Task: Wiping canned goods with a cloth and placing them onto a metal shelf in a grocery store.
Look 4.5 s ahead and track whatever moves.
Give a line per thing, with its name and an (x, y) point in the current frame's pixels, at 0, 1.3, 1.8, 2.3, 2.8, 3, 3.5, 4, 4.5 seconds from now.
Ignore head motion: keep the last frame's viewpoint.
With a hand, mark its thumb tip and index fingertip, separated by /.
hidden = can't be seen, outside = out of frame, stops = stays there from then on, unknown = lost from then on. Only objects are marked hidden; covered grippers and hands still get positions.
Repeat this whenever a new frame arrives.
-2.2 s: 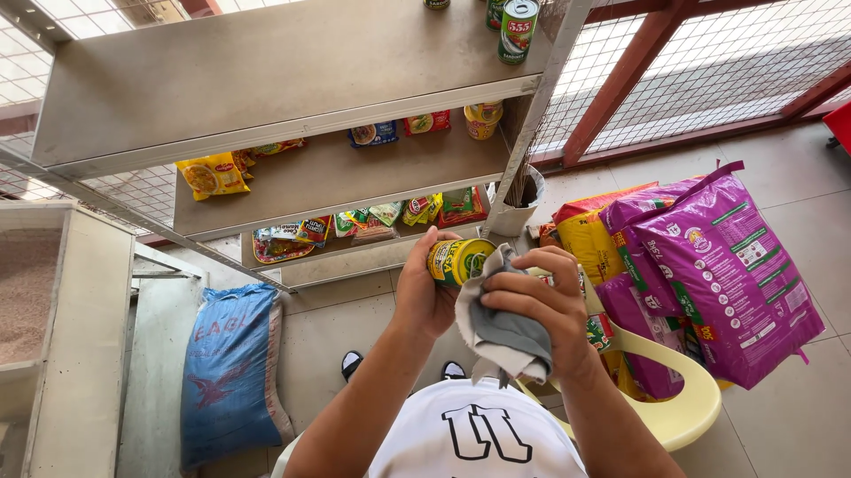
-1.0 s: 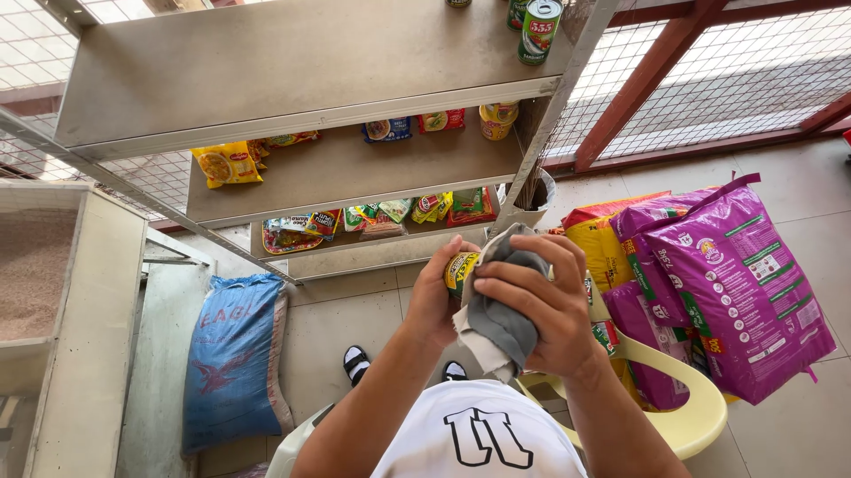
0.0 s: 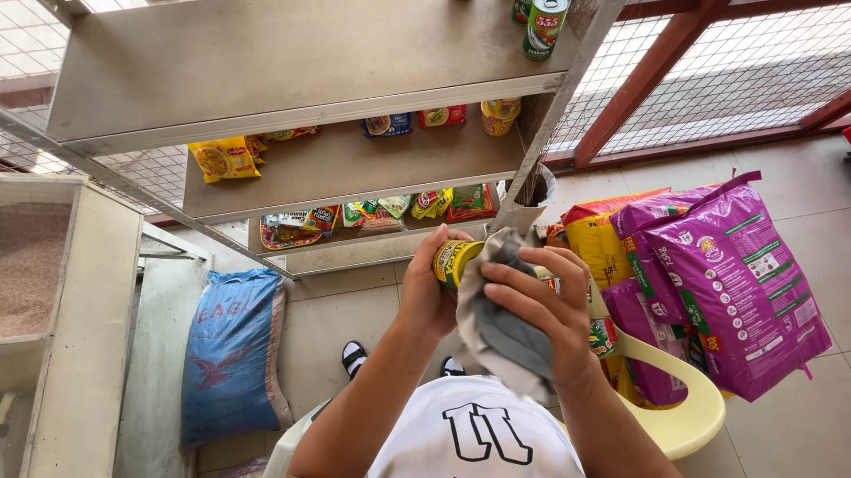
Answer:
yellow-green Mega sardines can: (456, 263) (472, 269) (467, 264) (475, 270) (468, 264) (470, 268) (466, 266) (465, 267) (474, 271)
grey wiping cloth: (505, 323) (511, 318) (509, 303) (548, 302) (508, 313) (511, 314) (506, 314) (508, 316) (551, 321)
right hand: (480, 322)/(496, 286) (491, 326)/(504, 302) (482, 333)/(490, 301) (517, 313)/(537, 280) (478, 331)/(490, 304) (479, 339)/(496, 310) (477, 336)/(491, 312) (480, 342)/(493, 316) (507, 335)/(544, 291)

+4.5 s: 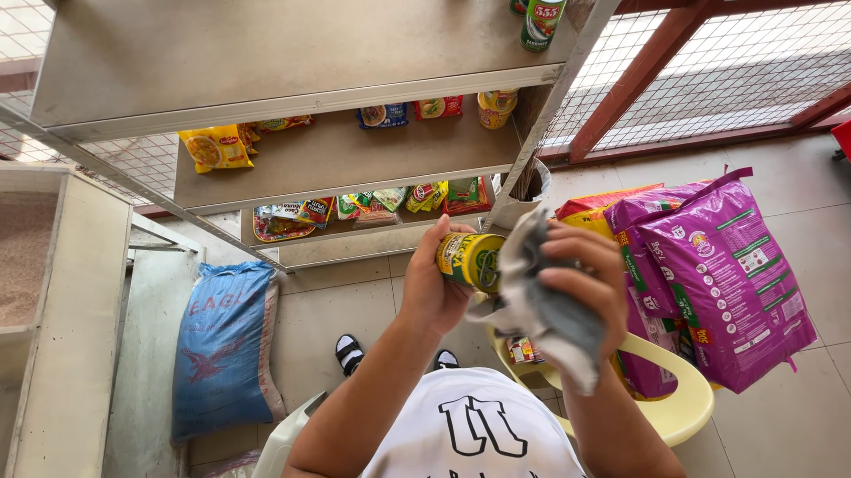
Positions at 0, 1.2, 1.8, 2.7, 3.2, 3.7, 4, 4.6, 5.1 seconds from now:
yellow-green Mega sardines can: (471, 260) (458, 267) (409, 256) (373, 232) (380, 223) (358, 232) (368, 193) (353, 214) (347, 210)
grey wiping cloth: (548, 303) (481, 279) (497, 234) (432, 244) (347, 225) (326, 219) (314, 246) (330, 204) (325, 193)
left hand: (439, 221)/(466, 233) (461, 238)/(475, 246) (409, 296)/(426, 240) (384, 260)/(376, 207) (377, 225)/(403, 209) (359, 192)/(393, 191) (344, 170)/(380, 193) (344, 166)/(388, 181) (335, 161)/(375, 176)
right hand: (504, 317)/(541, 273) (455, 286)/(485, 245) (526, 222)/(516, 198) (448, 225)/(457, 212) (334, 224)/(374, 182) (316, 248)/(351, 189) (315, 269)/(310, 226) (322, 223)/(332, 184) (301, 212)/(329, 184)

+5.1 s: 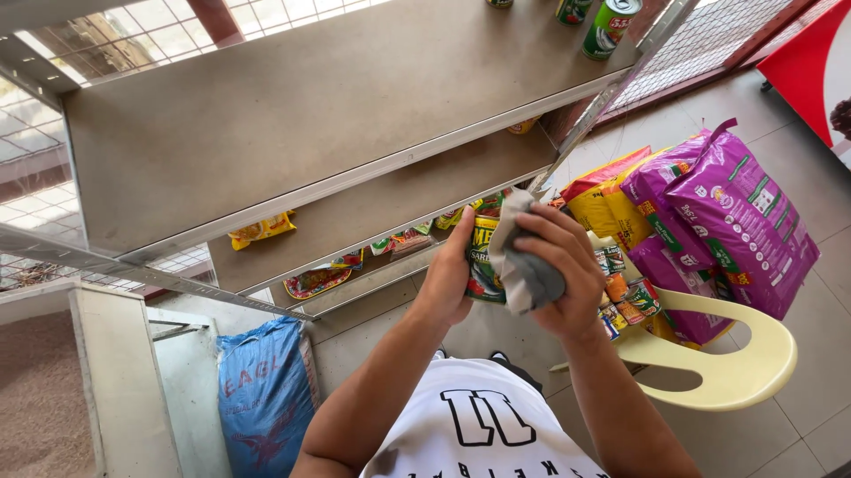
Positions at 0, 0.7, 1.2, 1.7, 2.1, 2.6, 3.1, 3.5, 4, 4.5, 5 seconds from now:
yellow-green Mega sardines can: (485, 259) (486, 243) (515, 231) (604, 223) (638, 224) (642, 216) (640, 256) (643, 237) (633, 216) (633, 203) (608, 198)
grey wiping cloth: (525, 259) (511, 279) (532, 304) (605, 305) (634, 303) (666, 292) (728, 243) (749, 231) (700, 252) (703, 268) (668, 259)
left hand: (460, 209)/(505, 215) (467, 207)/(508, 220) (495, 200)/(537, 218) (595, 203)/(600, 213) (631, 191)/(655, 209) (631, 195)/(665, 214) (647, 196)/(673, 207) (641, 188)/(669, 199) (617, 177)/(655, 192) (602, 181)/(657, 194) (586, 191)/(633, 199)
right hand: (512, 287)/(515, 246) (493, 294)/(504, 258) (531, 329)/(520, 288) (597, 337)/(586, 296) (630, 335)/(615, 303) (664, 330)/(646, 285) (711, 287)/(702, 234) (743, 272)/(722, 212) (697, 273)/(680, 239) (732, 311)/(683, 266) (684, 296)/(655, 256)

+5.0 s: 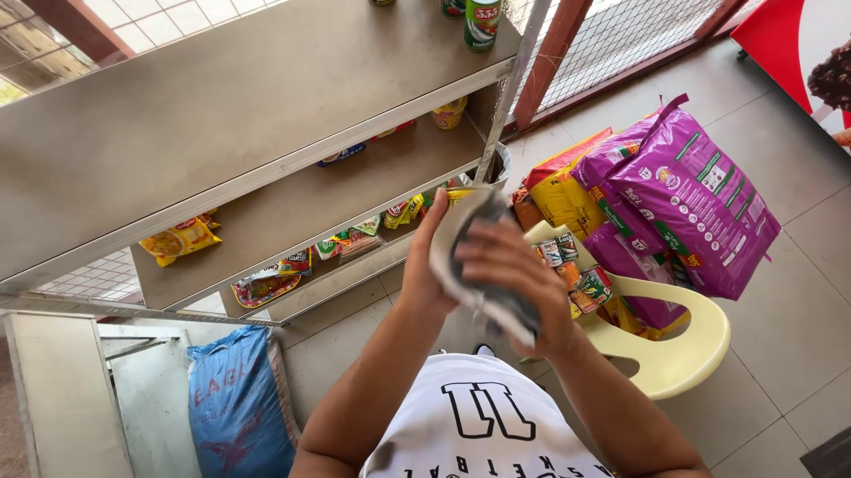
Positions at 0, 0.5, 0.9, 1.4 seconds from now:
yellow-green Mega sardines can: (459, 202) (387, 230) (337, 224) (330, 248)
grey wiping cloth: (479, 266) (399, 315) (326, 289) (334, 308)
left hand: (437, 196)/(483, 202) (349, 212)/(400, 243) (309, 213)/(360, 217) (300, 211)/(343, 223)
right hand: (486, 303)/(473, 261) (395, 352)/(377, 320) (323, 315)/(319, 271) (341, 324)/(337, 282)

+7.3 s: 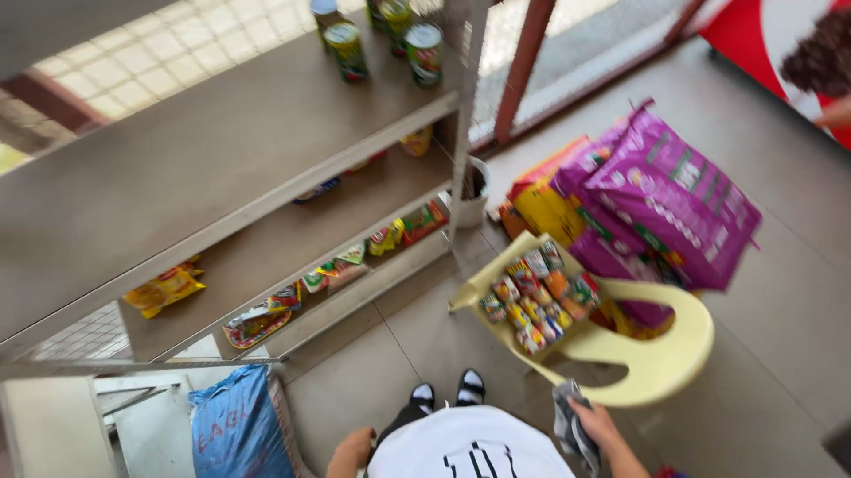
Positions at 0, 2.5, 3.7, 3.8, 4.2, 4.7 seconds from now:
grey wiping cloth: (574, 422) outside (463, 354) (415, 371) (310, 432) (401, 331)
green sardines can with red lettering: hidden (489, 315) (332, 438) (337, 423) (368, 393) (402, 359)
left hand: (376, 449)/(372, 436) (498, 322)/(476, 308) (322, 412)/(352, 422) (318, 395)/(357, 409) (347, 382)/(373, 357) (393, 325)/(414, 296)
right hand: (569, 400)/(568, 403) outside (465, 354)/(469, 334) (423, 369)/(421, 340) outside/(291, 399) (398, 360)/(386, 287)

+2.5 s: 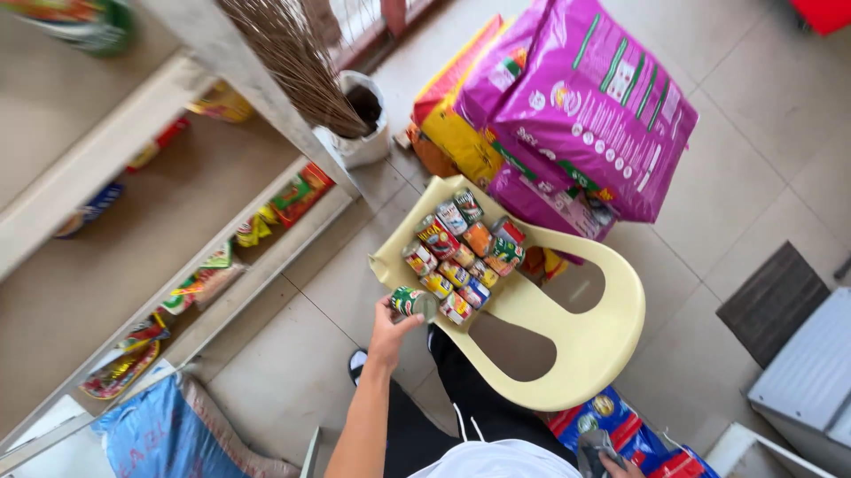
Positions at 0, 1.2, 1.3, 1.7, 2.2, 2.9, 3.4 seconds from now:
grey wiping cloth: (597, 451) outside outside outside outside outside outside
green sardines can with red lettering: (412, 304) outside outside outside outside hidden hidden
left hand: (421, 316)/(398, 293) outside outside outside outside/(248, 417) outside/(190, 433) outside/(204, 432)
right hand: (594, 443)/(596, 427) outside/(336, 454) outside outside outside outside outside

